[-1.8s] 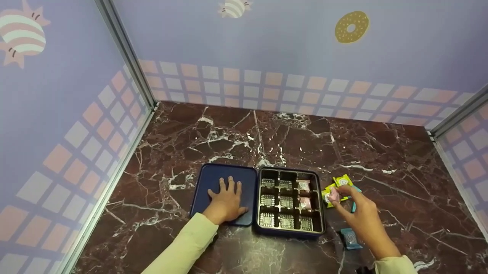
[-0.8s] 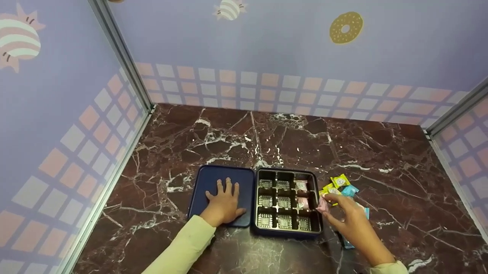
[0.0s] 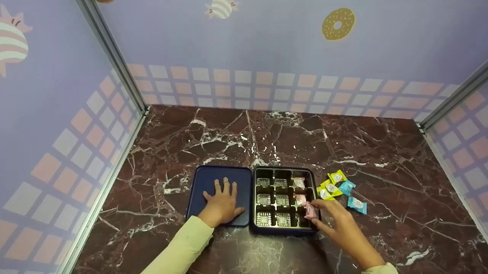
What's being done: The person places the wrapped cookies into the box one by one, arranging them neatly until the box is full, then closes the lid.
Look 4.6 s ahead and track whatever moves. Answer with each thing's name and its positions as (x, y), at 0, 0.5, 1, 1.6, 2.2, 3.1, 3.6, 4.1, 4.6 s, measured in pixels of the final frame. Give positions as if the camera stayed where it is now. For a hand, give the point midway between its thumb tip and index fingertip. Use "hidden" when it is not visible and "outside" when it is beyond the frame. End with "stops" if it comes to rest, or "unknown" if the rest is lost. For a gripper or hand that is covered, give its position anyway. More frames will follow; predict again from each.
pink wrapped cookie: (311, 211) (307, 215) (303, 219) stops
right hand: (309, 208) (304, 211) (307, 211) (305, 215) (304, 214) (320, 205) (335, 199) (339, 212) (341, 223)

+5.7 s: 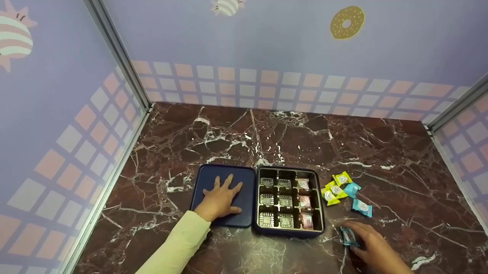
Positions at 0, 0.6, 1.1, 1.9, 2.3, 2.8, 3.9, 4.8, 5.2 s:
blue wrapped cookie: (348, 237) (347, 233) (347, 228) (342, 218) (342, 216) (340, 215) (335, 214) (331, 213) (328, 211)
right hand: (343, 232) (340, 228) (342, 224) (339, 214) (339, 213) (337, 212) (333, 211) (329, 210) (325, 209)

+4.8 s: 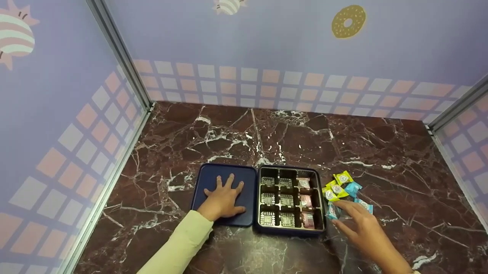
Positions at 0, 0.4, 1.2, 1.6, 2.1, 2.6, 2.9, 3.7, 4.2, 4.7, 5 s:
blue wrapped cookie: (332, 212) (329, 210) (322, 210) (319, 211) (311, 214) (303, 213) (300, 214) (295, 216) (292, 216) stops
right hand: (330, 209) (326, 208) (319, 208) (316, 208) (307, 210) (300, 210) (295, 211) (291, 212) (288, 214) stops

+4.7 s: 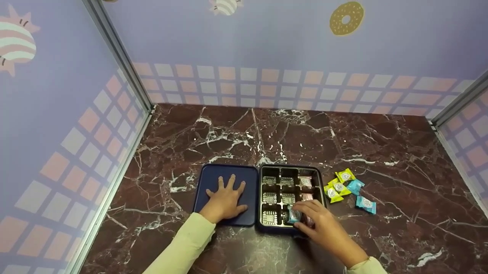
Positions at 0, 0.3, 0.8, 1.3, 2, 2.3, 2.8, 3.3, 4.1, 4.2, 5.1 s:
right hand: (289, 212) (288, 212) (287, 213) (288, 211) (294, 209) (296, 209) (301, 208) (304, 207) (313, 205) (314, 205) (328, 205)

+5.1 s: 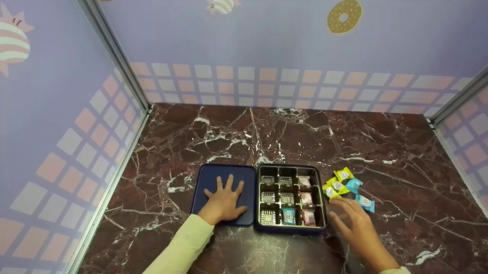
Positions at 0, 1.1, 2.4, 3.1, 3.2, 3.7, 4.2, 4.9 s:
blue wrapped cookie: (364, 202) (364, 202) (364, 202) (358, 208) (358, 209) (353, 210) (350, 210) (349, 212)
right hand: (326, 204) (343, 204) (355, 200) (353, 204) (353, 205) (348, 205) (346, 204) (343, 207)

